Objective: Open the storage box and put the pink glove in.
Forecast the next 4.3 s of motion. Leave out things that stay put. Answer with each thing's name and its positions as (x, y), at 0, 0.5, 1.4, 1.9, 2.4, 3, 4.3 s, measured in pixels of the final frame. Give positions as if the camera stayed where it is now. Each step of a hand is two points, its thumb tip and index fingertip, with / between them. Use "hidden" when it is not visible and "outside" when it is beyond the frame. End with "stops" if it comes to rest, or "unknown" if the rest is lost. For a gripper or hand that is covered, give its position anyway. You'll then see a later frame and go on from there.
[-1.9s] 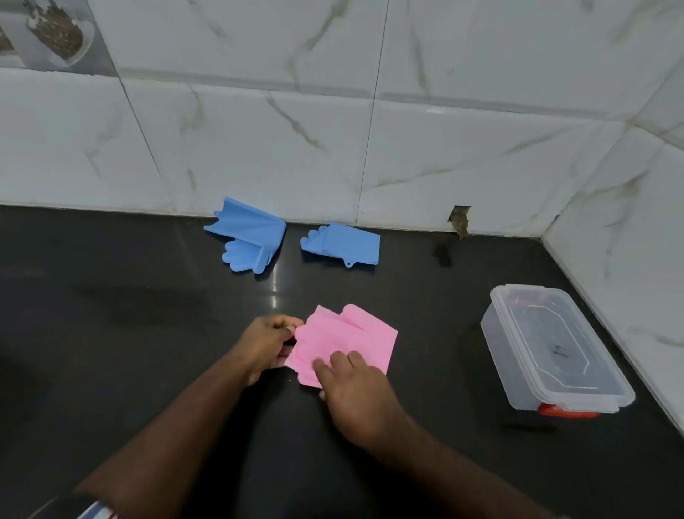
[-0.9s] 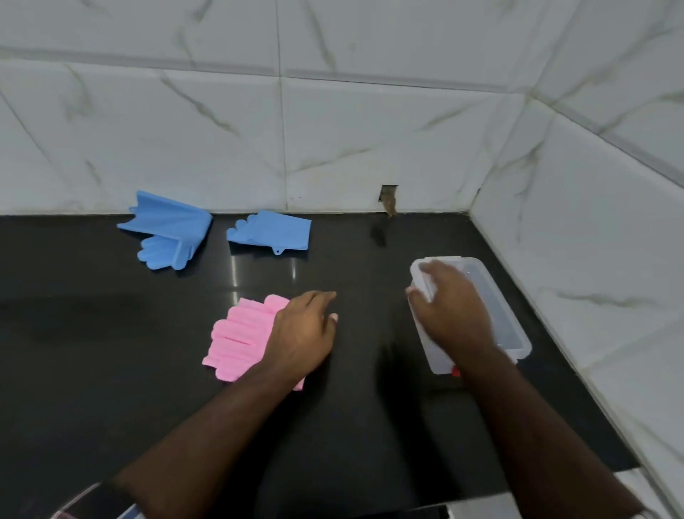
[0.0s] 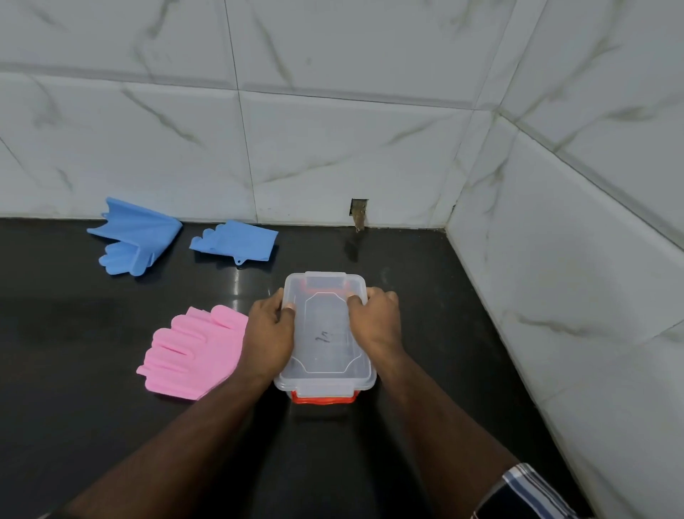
pink rubber glove: (198, 353) (198, 353) (198, 353) (198, 353) (198, 353) (210, 357) (211, 357)
clear storage box with red handles: (324, 351) (338, 338) stops
clear plastic lid: (324, 333) (322, 329) (397, 287) (407, 331) (447, 325) stops
left hand: (288, 301)/(302, 304) (285, 301)/(295, 298) (342, 309)/(370, 285) (303, 309)/(309, 293) (275, 325)/(283, 316) (181, 391)/(178, 407) (155, 332)/(186, 341)
right hand: (354, 295)/(356, 303) (356, 283)/(355, 284) (451, 312)/(453, 299) (447, 343)/(449, 336) (342, 308)/(339, 307) (224, 333)/(249, 317) (200, 340)/(209, 315)

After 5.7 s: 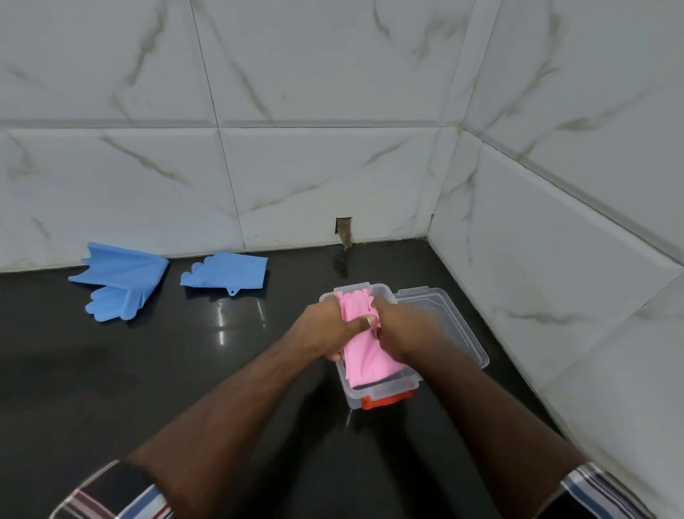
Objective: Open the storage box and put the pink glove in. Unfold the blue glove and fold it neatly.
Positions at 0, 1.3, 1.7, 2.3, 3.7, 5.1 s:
pink rubber glove: (366, 342) (370, 341) (372, 338) (379, 345) (385, 350) (385, 350)
clear storage box with red handles: (371, 351) (371, 351) (371, 351) (372, 345) (382, 334) (382, 334)
blue rubber glove: (227, 272) (227, 272) (227, 272) (227, 272) (220, 268) (171, 304)
left hand: (372, 314)/(350, 310) (360, 364)/(357, 344) (359, 353)/(357, 344) (373, 348)/(358, 354) (206, 297)/(213, 301) (157, 244)/(146, 247)
right hand: (375, 325)/(375, 303) (376, 350)/(381, 333) (385, 356)/(387, 336) (388, 356)/(396, 343) (236, 286)/(235, 286) (130, 208)/(165, 243)

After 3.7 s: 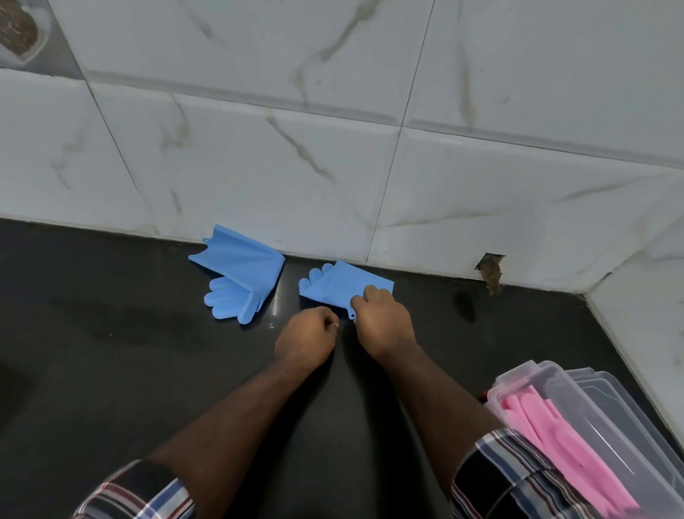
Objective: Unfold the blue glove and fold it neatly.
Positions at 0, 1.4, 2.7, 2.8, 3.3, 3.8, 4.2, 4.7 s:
blue rubber glove: (344, 285) (346, 377) (328, 386) (328, 385) (329, 396) (332, 439) (325, 439) (318, 438)
left hand: (331, 321)/(337, 327) (374, 315)/(347, 306) (254, 452)/(259, 432) (250, 445)/(257, 430) (251, 456)/(258, 449) (235, 512)/(244, 510) (255, 511)/(264, 447) (253, 481)/(256, 441)
right hand: (364, 315)/(362, 313) (365, 267)/(379, 311) (424, 443)/(411, 422) (428, 440)/(414, 430) (434, 468)/(425, 469) outside (358, 489)/(355, 450) (334, 470)/(332, 436)

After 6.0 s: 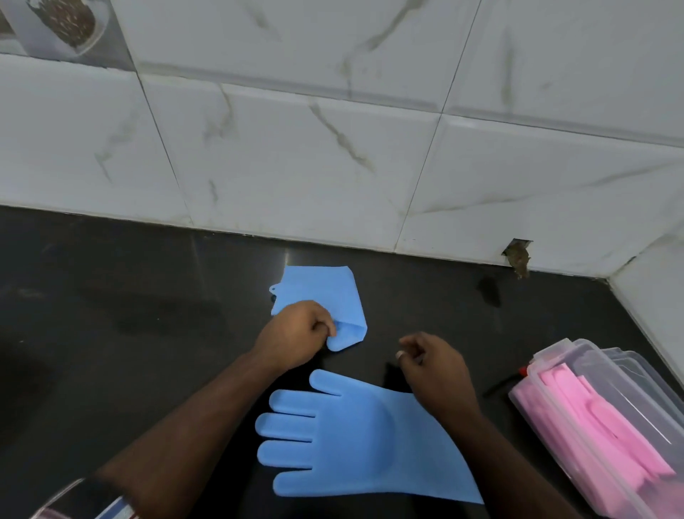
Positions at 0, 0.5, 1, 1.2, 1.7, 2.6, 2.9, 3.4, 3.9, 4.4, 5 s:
blue rubber glove: (326, 300) (341, 308) (356, 312) (353, 311) (352, 315) (381, 444) (382, 445) (387, 439) (392, 467) (387, 454) (382, 447)
left hand: (321, 326)/(337, 335) (342, 284)/(335, 252) (298, 298)/(292, 285) (300, 296)/(295, 281) (303, 289)/(302, 292) (264, 417)/(267, 420) (304, 487)/(302, 463) (297, 456)/(298, 467) outside/(295, 492) (265, 436)/(265, 429) (278, 382)/(280, 388)
right hand: (403, 352)/(400, 344) (405, 356)/(403, 349) (426, 333)/(422, 329) (381, 323)/(382, 323) (405, 324)/(408, 331) (478, 466)/(460, 445) (462, 468)/(446, 448) (472, 442)/(466, 436) (471, 509)/(462, 471) (458, 490)/(449, 457) (446, 475)/(436, 466)

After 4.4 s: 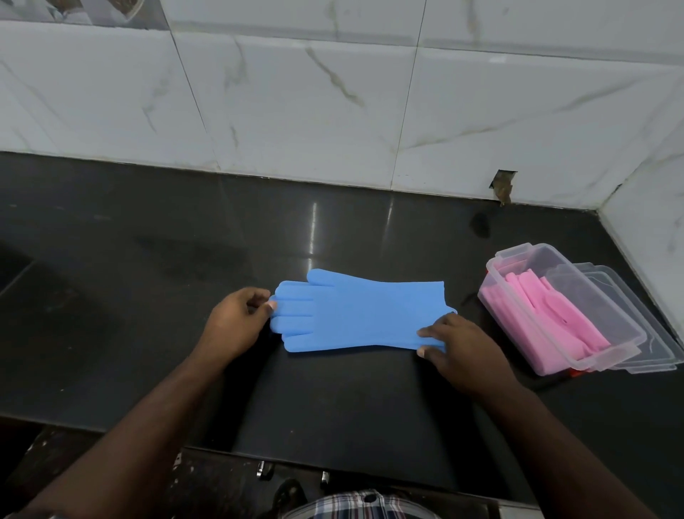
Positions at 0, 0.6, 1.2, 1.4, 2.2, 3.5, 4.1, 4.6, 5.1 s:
left hand: (272, 301)/(272, 297) (281, 265)/(283, 270) (292, 279)/(294, 281) (292, 284)/(294, 283) (351, 344)/(351, 331) (280, 284)/(280, 288) (279, 278)/(275, 280) (374, 323)/(369, 286) (324, 273)/(329, 273)
right hand: (419, 346)/(416, 327) (409, 334)/(403, 331) (435, 290)/(436, 285) (440, 280)/(441, 283) (451, 317)/(451, 312) (404, 343)/(397, 334) (403, 344)/(397, 341) (451, 313)/(453, 311) (452, 295)/(447, 288)

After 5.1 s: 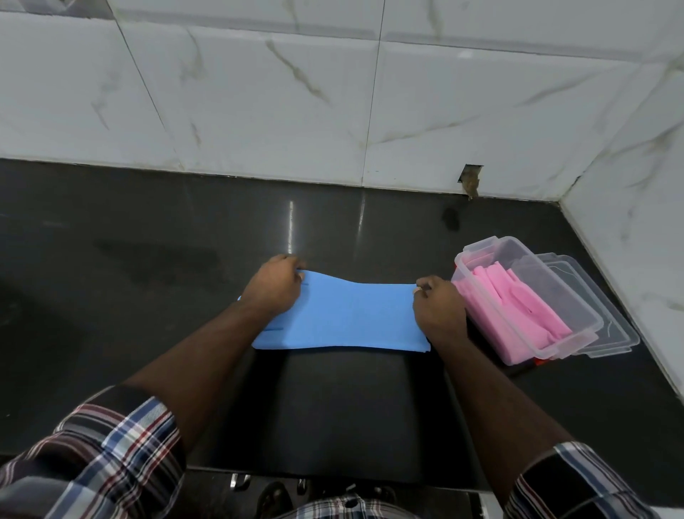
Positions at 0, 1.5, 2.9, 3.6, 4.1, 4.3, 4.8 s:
left hand: (294, 274)/(299, 273) (359, 331)/(349, 284) (248, 290)/(252, 295) (276, 296)/(284, 288) (334, 331)/(329, 281) stops
right hand: (422, 290)/(418, 284) (411, 336)/(408, 288) (403, 312)/(402, 289) (320, 335)/(313, 326) (412, 321)/(425, 322) (408, 313)/(423, 319) (407, 338)/(407, 283)

